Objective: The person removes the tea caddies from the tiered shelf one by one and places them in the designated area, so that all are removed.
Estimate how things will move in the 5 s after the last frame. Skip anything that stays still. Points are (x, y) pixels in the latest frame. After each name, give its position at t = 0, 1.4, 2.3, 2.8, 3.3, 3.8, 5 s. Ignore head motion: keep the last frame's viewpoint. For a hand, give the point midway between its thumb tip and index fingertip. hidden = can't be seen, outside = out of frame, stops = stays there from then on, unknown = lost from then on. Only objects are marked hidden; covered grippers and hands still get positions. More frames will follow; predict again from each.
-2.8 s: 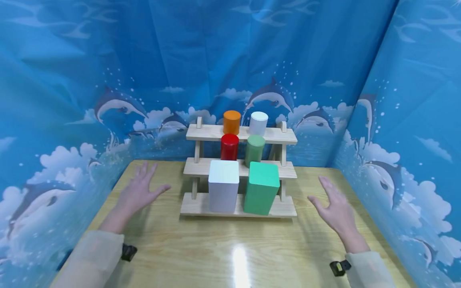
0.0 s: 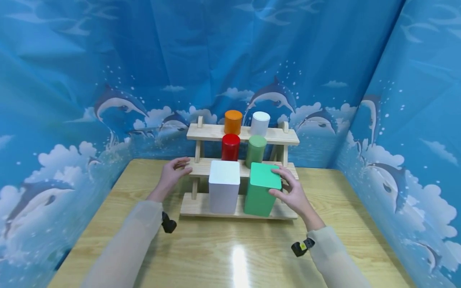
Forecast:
green square tea caddy: (263, 190) (266, 194) (266, 208) (255, 217) (243, 220) (228, 221) (196, 220)
right hand: (271, 179) (276, 186) (276, 205) (265, 214) (252, 217) (236, 219) (205, 220)

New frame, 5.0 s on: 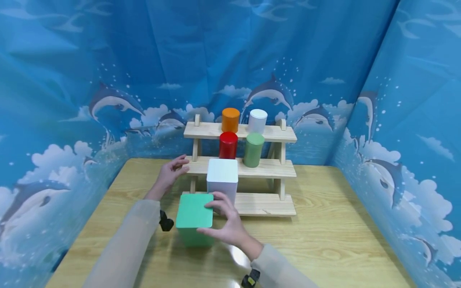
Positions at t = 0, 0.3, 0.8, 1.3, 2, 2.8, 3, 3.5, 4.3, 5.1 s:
right hand: (203, 219) (199, 220) (197, 219) (198, 219) (204, 218) (215, 215) (220, 212) (236, 204) (247, 183) (238, 172)

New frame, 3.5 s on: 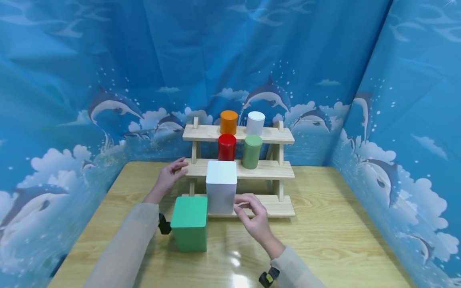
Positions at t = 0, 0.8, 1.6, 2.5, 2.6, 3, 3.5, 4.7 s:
white square tea caddy: (221, 187) (221, 187) (221, 187) (221, 187) (222, 188) (221, 188) (223, 188) (232, 195)
right hand: (235, 204) (246, 184) (237, 173) (227, 177) (226, 178) (226, 178) (228, 179) (239, 189)

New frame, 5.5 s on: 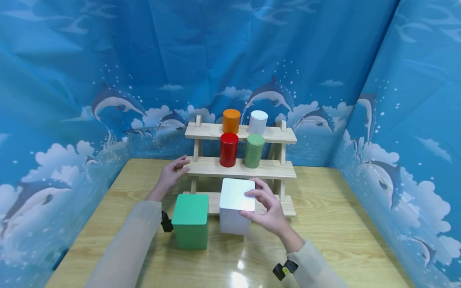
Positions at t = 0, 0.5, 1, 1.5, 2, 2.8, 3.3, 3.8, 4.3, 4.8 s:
white square tea caddy: (236, 206) (235, 214) (231, 220) (227, 221) stops
right hand: (244, 204) (244, 214) (239, 219) (234, 220) (232, 220) (234, 219) (243, 214) (254, 199) (257, 189) (259, 180)

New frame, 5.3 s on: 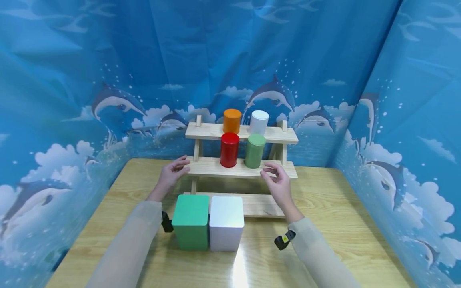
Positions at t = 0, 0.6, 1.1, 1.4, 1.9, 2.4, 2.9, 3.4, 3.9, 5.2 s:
pale green cylindrical tea caddy: (254, 151) (254, 151) (254, 151) (254, 151) (255, 151) (254, 152) (257, 158) (256, 166) (256, 174) (263, 207)
right hand: (263, 168) (264, 157) (261, 149) (260, 147) (257, 147) (256, 148) (262, 152) (262, 160) (264, 171) (270, 208)

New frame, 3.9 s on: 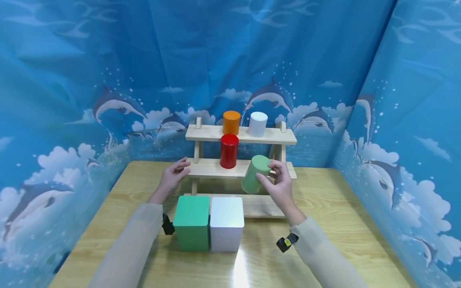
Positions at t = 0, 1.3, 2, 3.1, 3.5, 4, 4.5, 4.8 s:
pale green cylindrical tea caddy: (256, 174) (262, 207) (259, 217) (253, 229) stops
right hand: (263, 171) (269, 207) (267, 219) (259, 231) (260, 229) (263, 223) (267, 214) (267, 203)

